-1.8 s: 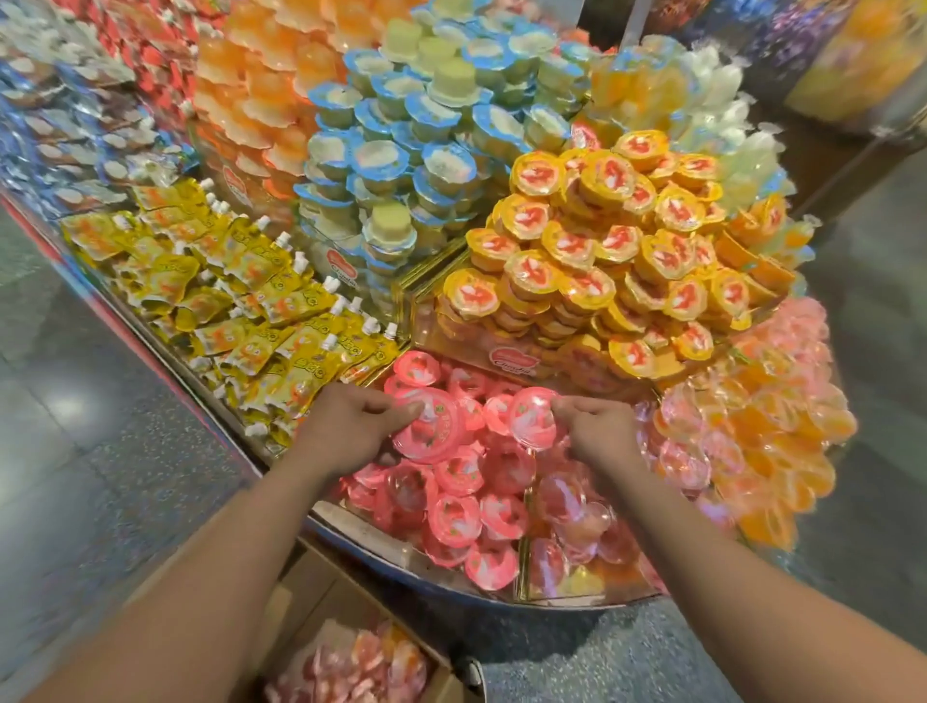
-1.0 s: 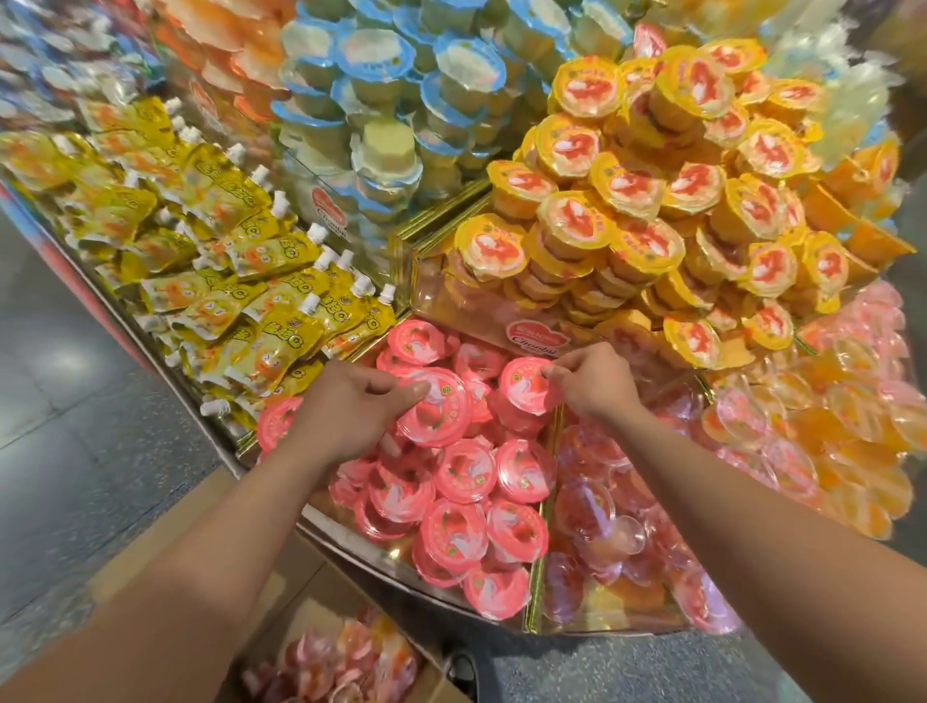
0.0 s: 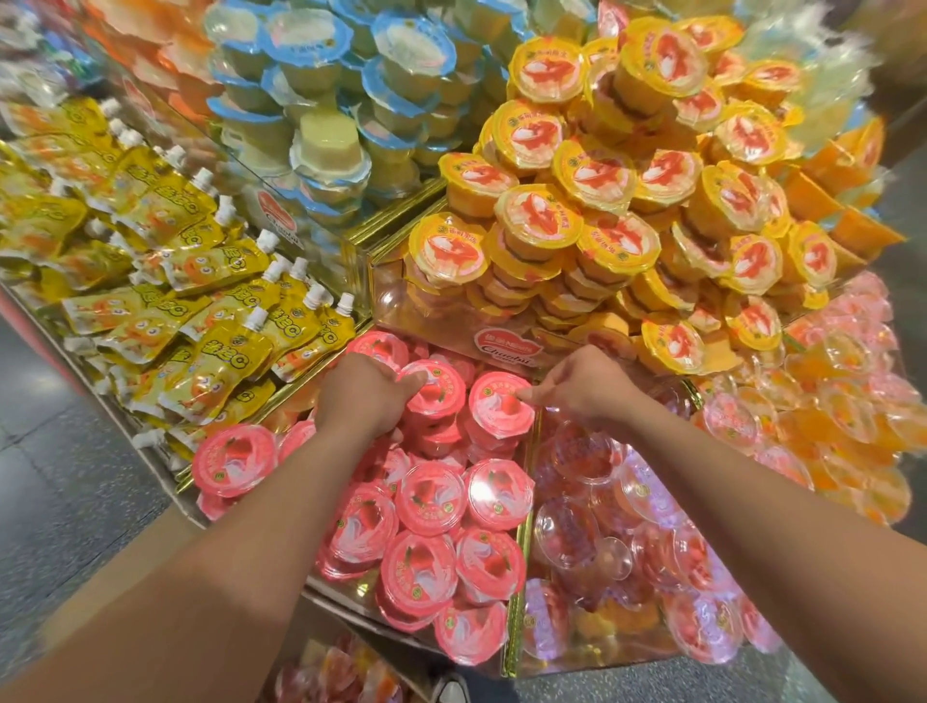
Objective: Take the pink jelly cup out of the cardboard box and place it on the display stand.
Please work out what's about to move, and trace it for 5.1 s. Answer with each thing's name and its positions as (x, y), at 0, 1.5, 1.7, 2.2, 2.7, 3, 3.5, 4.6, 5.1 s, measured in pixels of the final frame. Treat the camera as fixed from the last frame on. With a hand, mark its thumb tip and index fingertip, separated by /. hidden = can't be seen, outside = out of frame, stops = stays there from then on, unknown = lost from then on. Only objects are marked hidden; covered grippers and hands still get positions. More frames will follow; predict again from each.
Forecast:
pink jelly cup: (501, 404) (491, 396) (489, 391) (489, 391) (486, 390) (481, 376) (462, 364) hidden hidden
left hand: (425, 369)/(403, 410) (429, 391)/(398, 394) (430, 386)/(410, 369) (435, 383)/(427, 374) (434, 398)/(406, 356) (413, 363)/(403, 371) (415, 365)/(404, 355) (386, 375)/(394, 374) (375, 364)/(382, 375)
right hand: (511, 393)/(543, 409) (500, 385)/(520, 407) (497, 381)/(522, 410) (498, 371)/(537, 413) (499, 366)/(534, 406) (506, 369)/(552, 403) (452, 355)/(498, 388) (455, 406)/(457, 420) (453, 370)/(460, 417)

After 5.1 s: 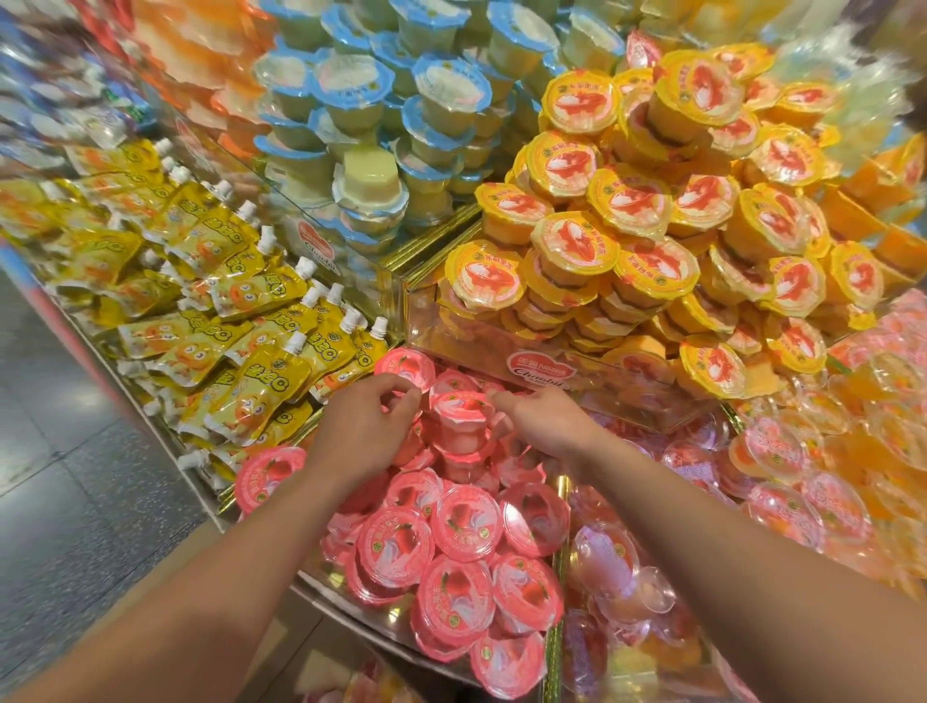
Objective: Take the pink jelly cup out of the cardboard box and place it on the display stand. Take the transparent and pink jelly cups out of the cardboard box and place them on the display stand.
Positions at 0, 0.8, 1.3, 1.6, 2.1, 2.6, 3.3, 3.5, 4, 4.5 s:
transparent fruit jelly cup: hidden hidden (354, 701) (354, 701) (354, 701) (354, 701) outside (353, 702) (324, 697) (291, 690)
left hand: (413, 388)/(420, 399) (155, 570)/(186, 440) outside outside/(27, 646) (207, 690)/(200, 627) (272, 681)/(265, 636) (293, 678)/(286, 637) (294, 686)/(285, 657) (291, 680)/(286, 676) (287, 686)/(298, 689)
right hand: (490, 394)/(497, 441) (208, 621)/(273, 464) outside/(39, 606) outside/(93, 637) (210, 702)/(232, 628) (289, 699)/(294, 647) (343, 693)/(354, 690) (347, 690)/(361, 682) outside/(329, 693) outside/(302, 675)

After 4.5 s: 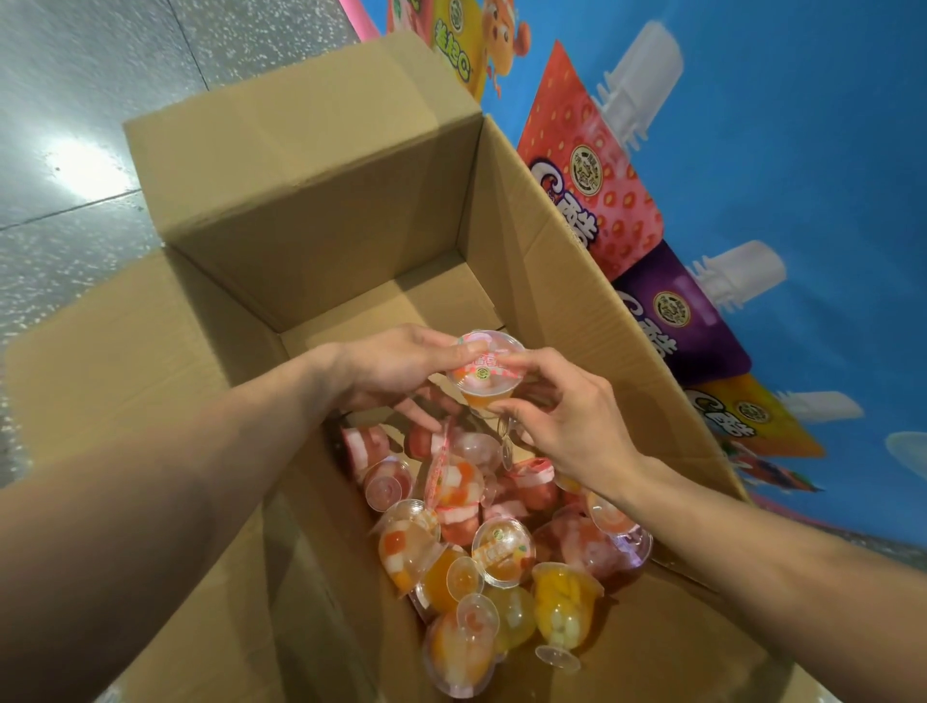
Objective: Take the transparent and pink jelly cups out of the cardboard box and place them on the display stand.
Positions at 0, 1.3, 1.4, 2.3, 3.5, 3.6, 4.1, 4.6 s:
transparent fruit jelly cup: (487, 365) (442, 268) (468, 248) hidden hidden hidden hidden hidden
transparent fruit jelly cup: (456, 484) (522, 382) (573, 364) hidden hidden hidden hidden hidden
left hand: (486, 351)/(492, 374) (450, 241)/(442, 257) (482, 193)/(455, 228) unknown
right hand: (493, 403)/(504, 355) (537, 377)/(525, 372) (591, 353)/(571, 349) unknown

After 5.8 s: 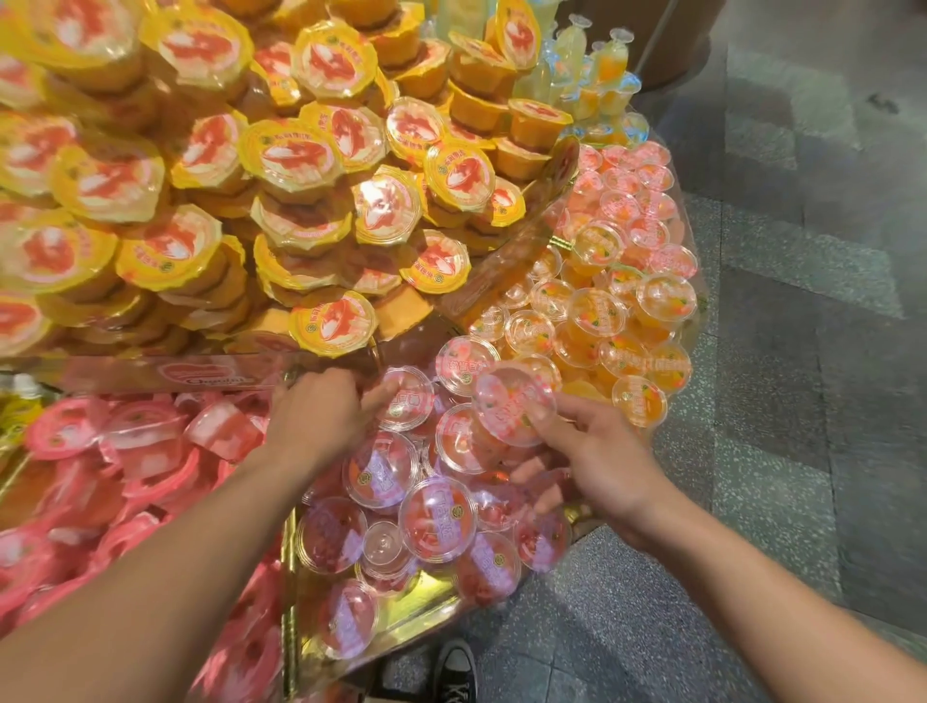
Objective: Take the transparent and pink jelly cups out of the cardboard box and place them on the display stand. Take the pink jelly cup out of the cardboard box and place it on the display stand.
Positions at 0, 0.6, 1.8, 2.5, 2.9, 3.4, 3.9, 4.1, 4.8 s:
transparent fruit jelly cup: (403, 399) (372, 406) (372, 406) (372, 406) hidden hidden hidden hidden hidden
transparent fruit jelly cup: (514, 404) (470, 415) (382, 470) (382, 470) hidden hidden hidden hidden hidden
left hand: (399, 377)/(354, 411) (366, 396)/(324, 413) (145, 577)/(143, 440) outside outside outside outside/(149, 701) outside/(171, 690) outside
right hand: (527, 410)/(516, 422) (479, 414)/(488, 407) (225, 631)/(310, 439) outside outside outside outside outside/(193, 696) outside/(214, 683)

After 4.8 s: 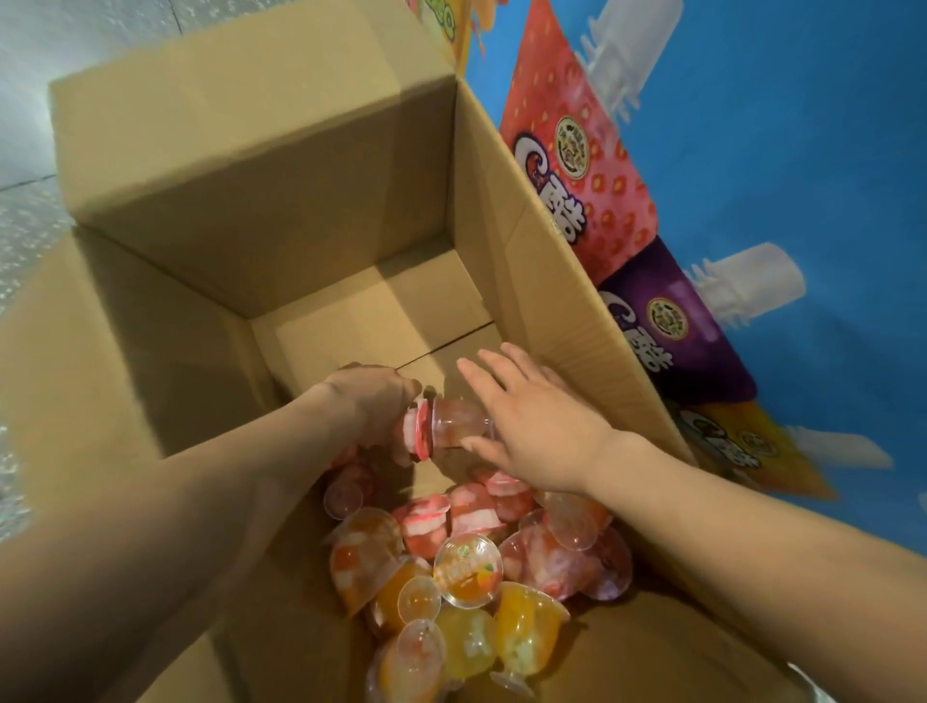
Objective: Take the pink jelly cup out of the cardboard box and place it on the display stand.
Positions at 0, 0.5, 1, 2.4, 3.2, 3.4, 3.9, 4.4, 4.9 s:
pink jelly cup: (413, 431) (421, 431) (399, 408) (362, 372) (340, 310) hidden hidden hidden hidden
pink jelly cup: (510, 493) (510, 493) (510, 493) (475, 395) (501, 326) (565, 309) hidden hidden hidden
left hand: (407, 460)/(408, 404) (420, 453)/(415, 417) (389, 449)/(396, 391) (371, 411)/(385, 363) (369, 381)/(405, 319) (344, 330)/(391, 210) unknown
right hand: (464, 433)/(462, 349) (499, 425)/(493, 366) (502, 441)/(496, 389) (506, 366)/(491, 389) (553, 282)/(528, 295) (636, 235)/(601, 262) unknown

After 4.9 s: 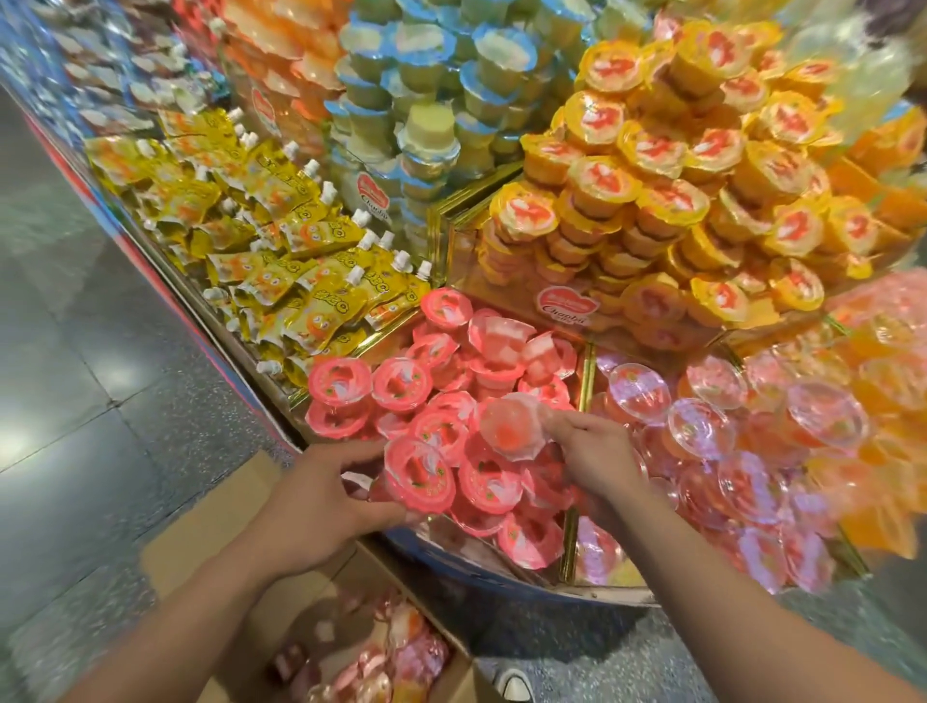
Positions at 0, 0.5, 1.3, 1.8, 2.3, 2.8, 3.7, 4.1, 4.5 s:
pink jelly cup: (416, 475) (412, 487) (413, 453) (407, 426) (440, 426) (449, 429) (444, 428) (452, 358) (489, 346)
left hand: (419, 520)/(425, 460) (418, 530)/(424, 459) (422, 494)/(414, 421) (433, 460)/(406, 400) (446, 450)/(449, 398) (459, 442)/(463, 395) (454, 446)/(452, 400) (459, 387)/(446, 345) (497, 373)/(481, 332)
right hand: (542, 413)/(541, 437) (528, 401)/(519, 382) (557, 411)/(519, 400) (555, 421)/(530, 388) (557, 419)/(542, 382) (557, 418)/(544, 380) (553, 418)/(541, 385) (548, 344)/(540, 366) (507, 301)/(482, 347)

